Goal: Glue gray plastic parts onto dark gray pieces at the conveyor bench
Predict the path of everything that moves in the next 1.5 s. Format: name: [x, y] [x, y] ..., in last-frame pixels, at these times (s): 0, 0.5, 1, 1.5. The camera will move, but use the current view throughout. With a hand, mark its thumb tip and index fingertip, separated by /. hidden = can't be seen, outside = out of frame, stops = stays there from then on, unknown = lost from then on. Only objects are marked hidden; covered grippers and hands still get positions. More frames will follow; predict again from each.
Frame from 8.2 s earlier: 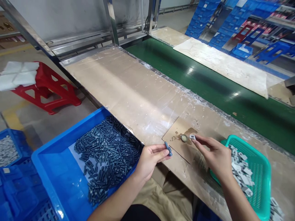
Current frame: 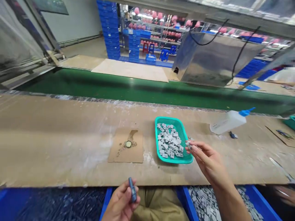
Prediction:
dark gray plastic piece: hidden [101, 161] [107, 159] [107, 162]
small light gray plastic part: [189, 144] [134, 142] [128, 146] [128, 145]
right hand: [194, 147]/[192, 143] [136, 143]/[134, 140] [131, 148]/[127, 145] [131, 146]/[129, 144]

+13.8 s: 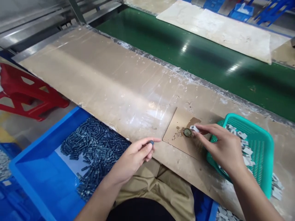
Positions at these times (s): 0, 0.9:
small light gray plastic part: [195, 129] [190, 133]
dark gray plastic piece: [151, 144] [162, 157]
left hand: [153, 145]/[159, 141] [163, 162]/[167, 150]

